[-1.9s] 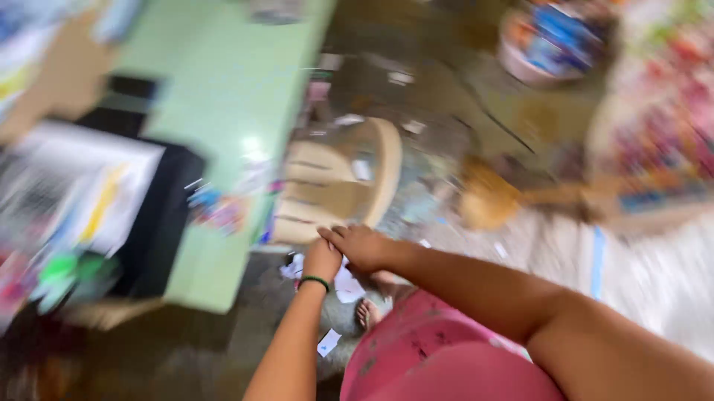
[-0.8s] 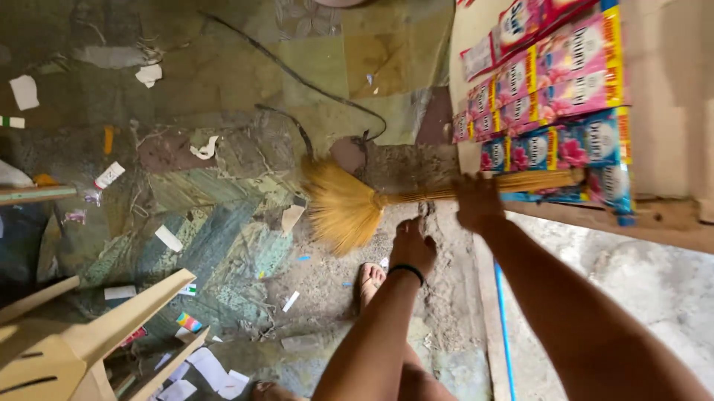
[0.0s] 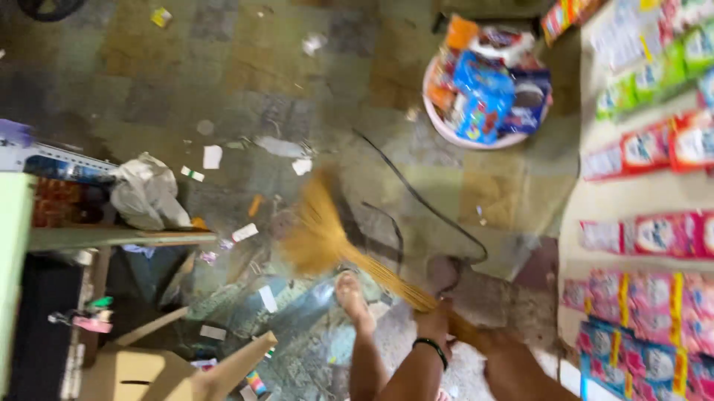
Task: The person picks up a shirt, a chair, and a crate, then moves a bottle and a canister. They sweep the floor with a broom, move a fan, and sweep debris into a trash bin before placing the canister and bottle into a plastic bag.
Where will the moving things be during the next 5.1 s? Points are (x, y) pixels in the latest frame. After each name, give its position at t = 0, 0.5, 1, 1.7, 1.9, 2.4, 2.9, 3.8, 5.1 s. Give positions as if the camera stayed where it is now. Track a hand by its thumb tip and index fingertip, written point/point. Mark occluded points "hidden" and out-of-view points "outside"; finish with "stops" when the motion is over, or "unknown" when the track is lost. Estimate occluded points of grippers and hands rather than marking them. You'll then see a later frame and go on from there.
straw broom: (379, 273) (240, 125) (179, 45) outside outside outside outside outside outside
left hand: (446, 293)/(431, 296) (262, 142)/(268, 145) (206, 84)/(201, 94) outside outside outside outside outside outside
right hand: (507, 375)/(495, 330) (299, 202)/(302, 171) (232, 61)/(236, 43) outside outside outside outside outside outside

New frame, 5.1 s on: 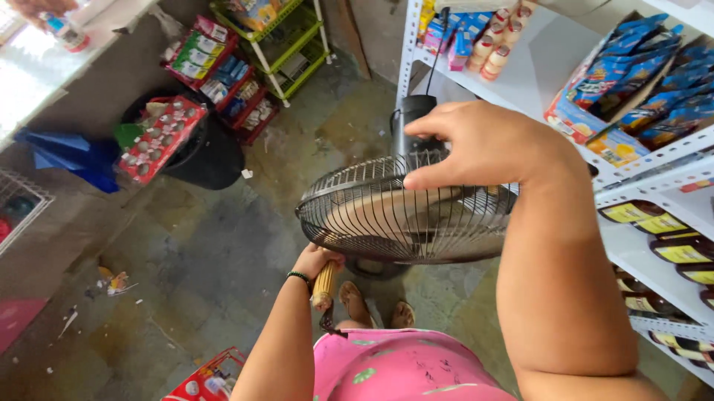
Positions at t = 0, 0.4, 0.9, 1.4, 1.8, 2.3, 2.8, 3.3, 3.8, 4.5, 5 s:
straw broom: (325, 281) (280, 218) (217, 155) (346, 66) (324, 118) (324, 103) (303, 50) (264, 148) (327, 106) (317, 99) (306, 99)
black pedestal fan: (404, 217) (348, 192) stops
left hand: (336, 254)/(338, 243) (278, 199)/(286, 205) (238, 165)/(239, 165) (249, 142)/(259, 142) (264, 148)/(272, 149) (259, 144)/(266, 146) (245, 153)/(252, 152) (258, 156)/(264, 156) stops
right hand: (413, 185)/(409, 133) (212, 182)/(212, 161) (220, 176)/(228, 170) (355, 123)/(361, 102) (347, 142)/(354, 135) (333, 131)/(336, 126) (340, 73)/(343, 56) (294, 173)/(298, 165) (329, 143)/(334, 137) (325, 148)/(331, 130) (344, 134)/(350, 119)

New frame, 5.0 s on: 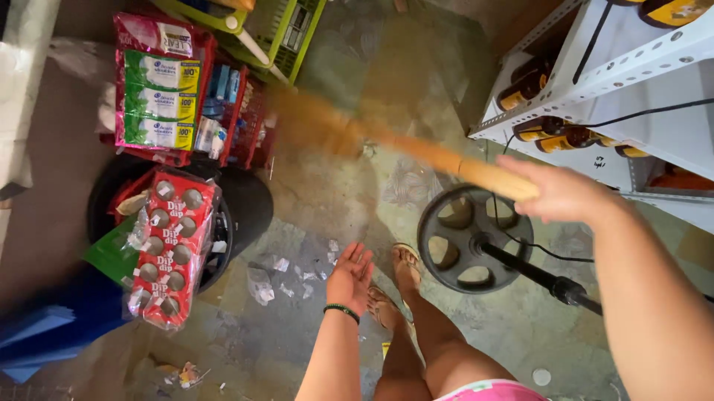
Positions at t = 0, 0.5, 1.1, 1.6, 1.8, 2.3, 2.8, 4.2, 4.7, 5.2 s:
straw broom: (396, 143) (376, 152) (376, 34) outside outside (388, 24) (367, 143) (303, 311) (283, 332) (252, 353)
left hand: (357, 266)/(355, 243) (357, 250)/(356, 234) (318, 216)/(319, 195) (325, 215)/(328, 195) (322, 213)/(325, 193) (317, 214)/(320, 199) (323, 228)/(322, 212) (327, 352)/(319, 331) (326, 393)/(316, 375) outside/(316, 385)
right hand: (509, 214)/(497, 169) (437, 219)/(431, 192) (414, 111)/(415, 94) (418, 65)/(413, 47) (421, 83)/(422, 63) (433, 115)/(436, 85) (454, 194)/(449, 164) (361, 340)/(357, 324) (370, 359)/(376, 343) (353, 380)/(332, 348)

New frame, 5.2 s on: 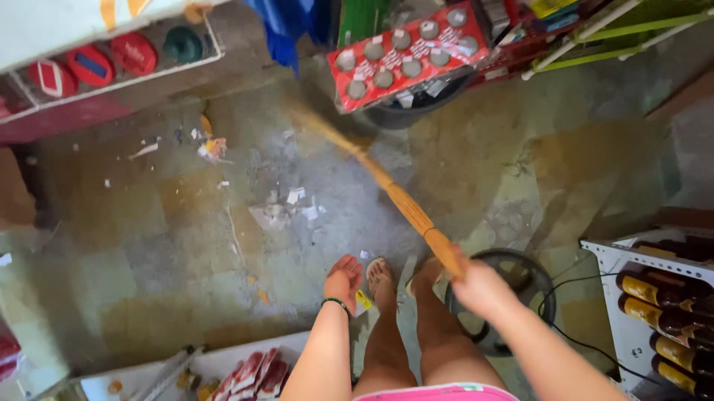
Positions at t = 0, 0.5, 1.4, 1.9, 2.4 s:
straw broom: (385, 184) (396, 180) (523, 119) (423, 102) (459, 106)
red plastic-wrapped tray with holes: (408, 56) (408, 56) (408, 56) (379, 69) (384, 62)
left hand: (350, 277)/(349, 257) (374, 235)/(373, 223) (505, 131)/(511, 81) (403, 113)/(396, 93) (419, 132)/(399, 106)
right hand: (445, 279)/(447, 245) (470, 263)/(470, 232) (683, 233)/(658, 196) (446, 152)/(449, 160) (507, 170)/(501, 150)

